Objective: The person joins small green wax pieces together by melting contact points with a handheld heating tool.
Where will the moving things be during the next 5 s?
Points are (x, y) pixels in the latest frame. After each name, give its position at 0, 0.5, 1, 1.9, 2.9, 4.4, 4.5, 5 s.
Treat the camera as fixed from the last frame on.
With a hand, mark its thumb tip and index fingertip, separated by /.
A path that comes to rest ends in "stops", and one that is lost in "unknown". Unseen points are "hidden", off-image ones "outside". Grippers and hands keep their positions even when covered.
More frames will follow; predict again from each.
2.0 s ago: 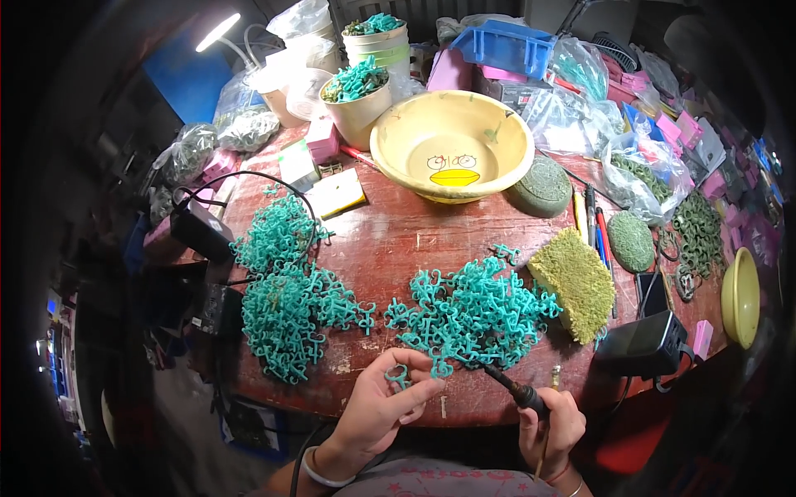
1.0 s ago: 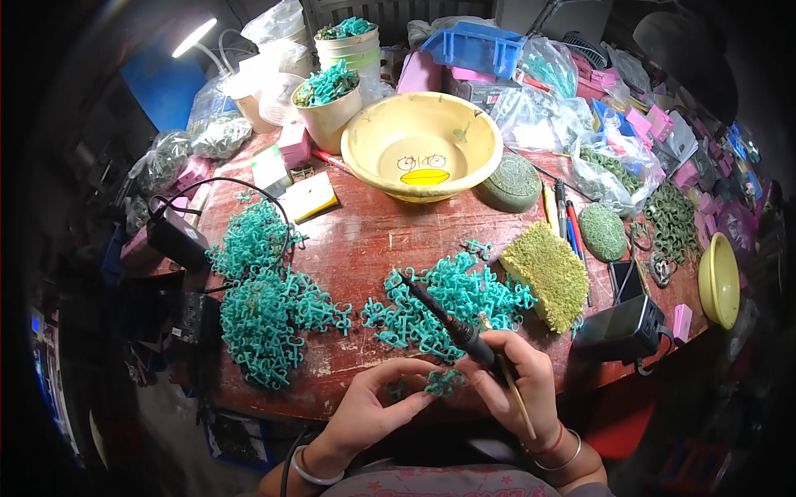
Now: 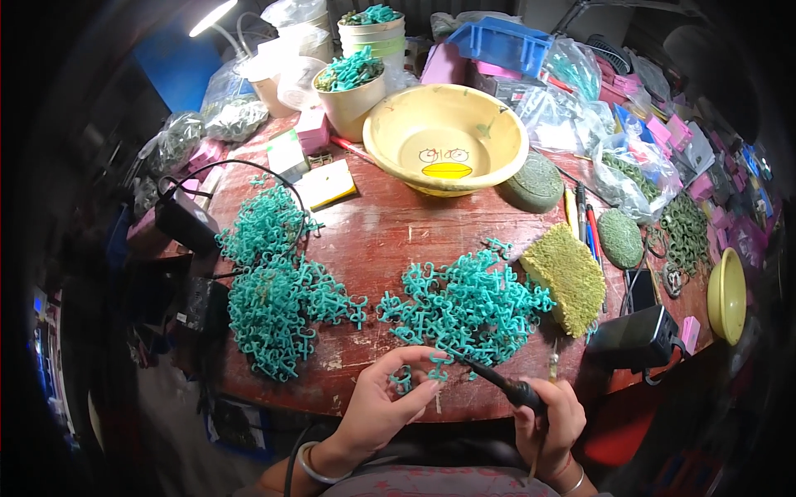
black soldering iron: (514, 390) (503, 398) (500, 397) (570, 396) (611, 248) (502, 362) (499, 360) (507, 377)
thin wooden-handled brush: (544, 425) (534, 431) (532, 431) (588, 431) hidden (604, 283) stops
small bunch of green wax pieces: (402, 380) (403, 382) (402, 382) (396, 379) hidden (418, 400) (423, 401) (411, 393)
green wax piece: (439, 368) (442, 370) (442, 370) (417, 371) hidden hidden hidden hidden
green wax piece: hidden hidden hidden hidden hidden (468, 382) (471, 383) (448, 382)
left hand: (437, 388)/(438, 356) (438, 391)/(442, 356) (436, 391)/(442, 358) (427, 391)/(427, 359) (368, 324)/(370, 305) (451, 400)/(449, 392) (452, 404)/(454, 393) (444, 400)/(448, 375)
right hand: (509, 402)/(528, 382) (502, 408)/(519, 398) (500, 408)/(517, 396) (566, 405)/(582, 395) (608, 292)/(647, 257) (489, 394)/(494, 379) (488, 393)/(491, 381) (502, 398)/(509, 384)

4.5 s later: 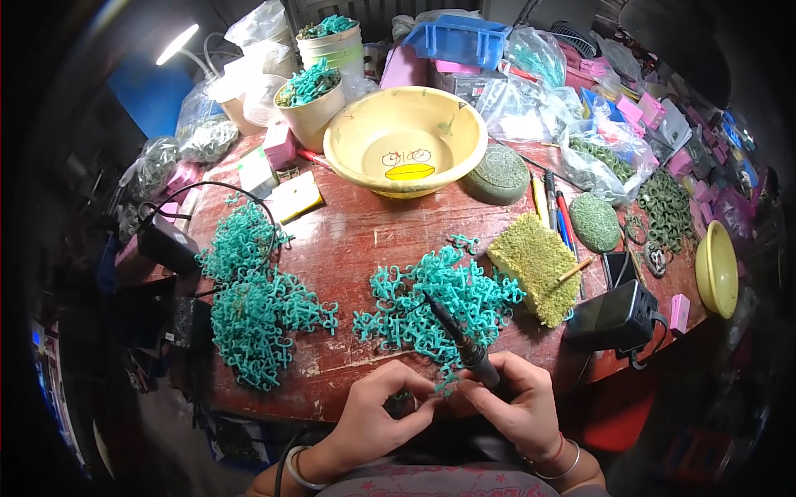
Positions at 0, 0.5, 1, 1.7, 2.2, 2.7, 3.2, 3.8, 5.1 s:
black soldering iron: (473, 355) (482, 372) (491, 393) (487, 393) (543, 381) (572, 357) (582, 363) (491, 397) (577, 354)
small bunch of green wax pieces: (400, 401) (388, 394) (388, 388) stops
green wax piece: (446, 380) (424, 381) (424, 372) (424, 372) (425, 372) (418, 372) (422, 373) (425, 372) (400, 373)
left hand: (430, 403)/(431, 391) (421, 399)/(424, 374) (423, 392)/(425, 361) (421, 393)/(426, 362) (424, 391)/(426, 362) (418, 392)/(419, 363) (422, 392)/(423, 362) (424, 392)/(426, 362) (406, 391)/(408, 362)
right hand: (464, 389)/(467, 377) (478, 394)/(485, 379) (481, 405)/(504, 396) (479, 405)/(503, 396) (540, 390)/(545, 374) (572, 377)/(585, 365) (572, 385)/(583, 375) (483, 407)/(504, 395) (573, 382)/(587, 369)

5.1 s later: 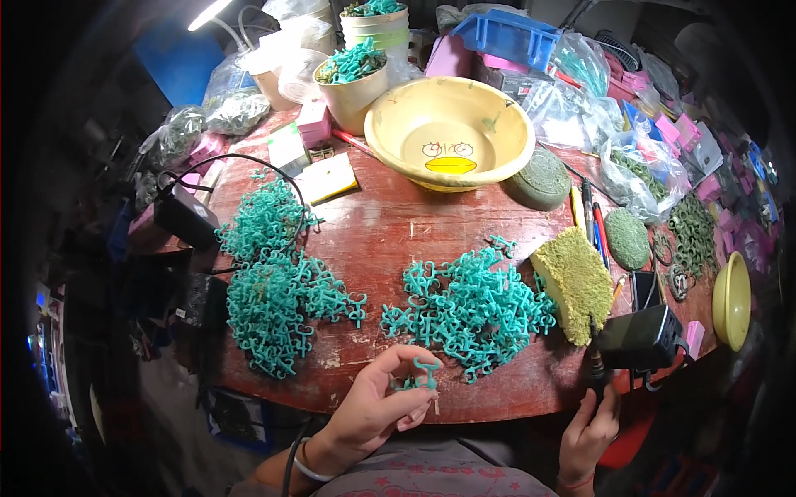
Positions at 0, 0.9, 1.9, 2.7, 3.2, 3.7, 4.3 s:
black soldering iron: (596, 369) (590, 365) (484, 360) (476, 366) (464, 374) stops
left hand: (429, 392)/(435, 363) (378, 355)/(383, 340) (452, 401)/(436, 388) (452, 399)/(436, 382) stops
right hand: (589, 397)/(604, 385) (583, 393)/(595, 384) (482, 388)/(500, 365) (487, 386)/(495, 367) (484, 390)/(490, 370) stops

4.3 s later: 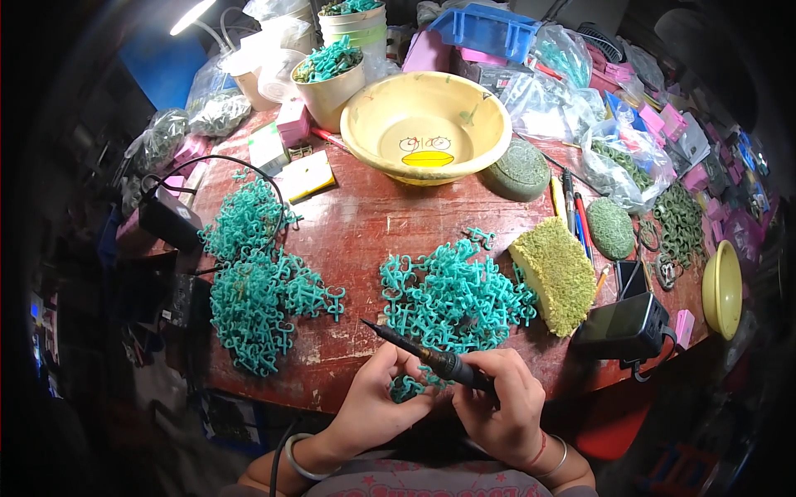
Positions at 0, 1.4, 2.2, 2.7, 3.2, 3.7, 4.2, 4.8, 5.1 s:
black soldering iron: (445, 364) (451, 373) (552, 363) (585, 363) (503, 394) (498, 395) (496, 393) (582, 358) (589, 361)
left hand: (439, 395)/(419, 374) (431, 388)/(429, 369) (426, 385)/(431, 359) stops
right hand: (462, 382)/(468, 360) (465, 380)/(469, 361) (548, 377)/(561, 358) (582, 381)/(600, 372) (500, 406)/(517, 397) (494, 407)/(514, 396) (492, 404)/(511, 394) (580, 386)/(593, 375) (580, 384)/(595, 375)

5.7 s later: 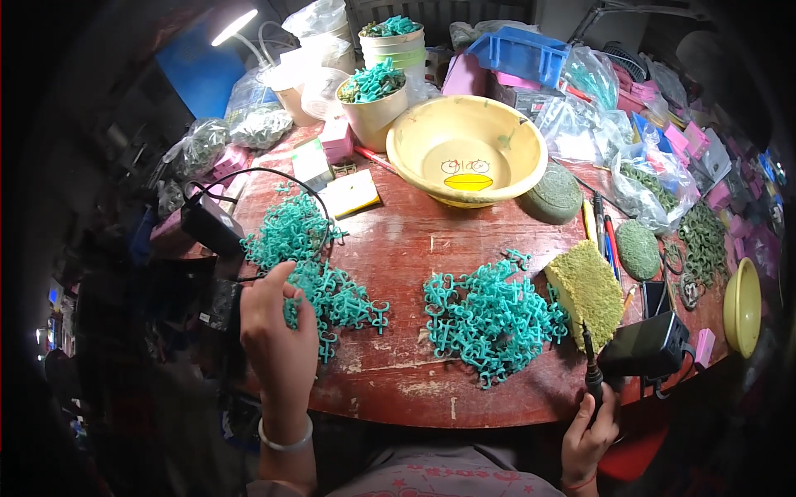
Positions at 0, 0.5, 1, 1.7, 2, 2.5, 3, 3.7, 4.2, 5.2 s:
black soldering iron: (593, 375) (592, 379) (589, 381) (591, 380) (589, 382) (546, 373) (522, 375) (503, 393) (498, 391) (604, 366)
green wax piece: hidden hidden hidden (447, 357) (453, 354) (465, 369) (486, 381) (482, 393) (476, 385) (465, 371)
left hand: (294, 295)/(291, 265) (413, 348)/(415, 345) (439, 355)/(435, 347) (434, 363)/(430, 363) (443, 369)/(442, 367) (447, 377)/(450, 381) (469, 393)/(464, 377) (466, 397)/(461, 372) (465, 396)/(461, 372) (463, 389)/(473, 357)
right hand: (592, 398)/(601, 383) (589, 399)/(600, 385) (586, 398)/(597, 387) (587, 398)/(598, 385) (586, 399)/(598, 386) (540, 388)/(552, 376) (505, 400)/(525, 376) (509, 403)/(521, 385) (508, 400)/(519, 381) (605, 396)/(618, 383)

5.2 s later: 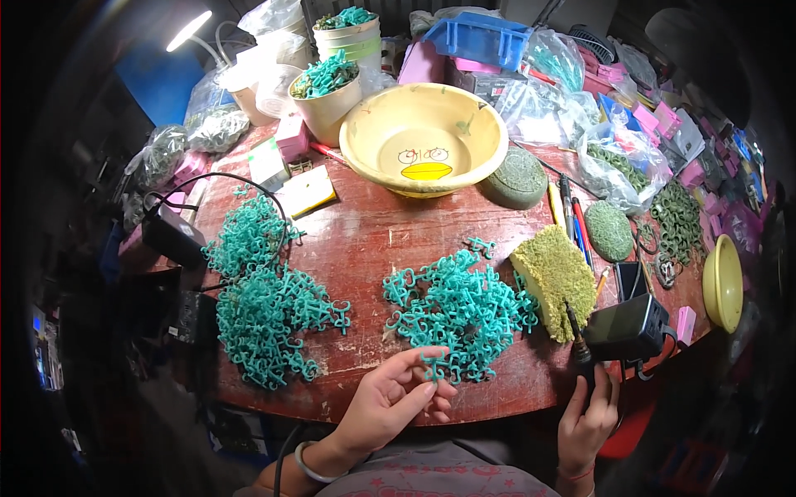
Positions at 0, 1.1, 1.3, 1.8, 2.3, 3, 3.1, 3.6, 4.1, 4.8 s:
black soldering iron: (581, 352) (503, 395) (503, 395) (562, 380) (580, 355) (511, 399) (510, 399) (508, 397) (583, 358) (527, 371)
green wax piece: (434, 367) (443, 368) (443, 368) (445, 368) (443, 369) (446, 371) (447, 371) (446, 372) (444, 371) (418, 371)
right hand: (585, 382)/(598, 368) (496, 405)/(518, 396) (496, 406)/(517, 397) (558, 393)/(567, 380) (584, 380)/(596, 372) (505, 409)/(526, 401) (505, 409)/(526, 401) (504, 408)/(524, 400) (581, 384)/(595, 374) (508, 389)/(528, 379)

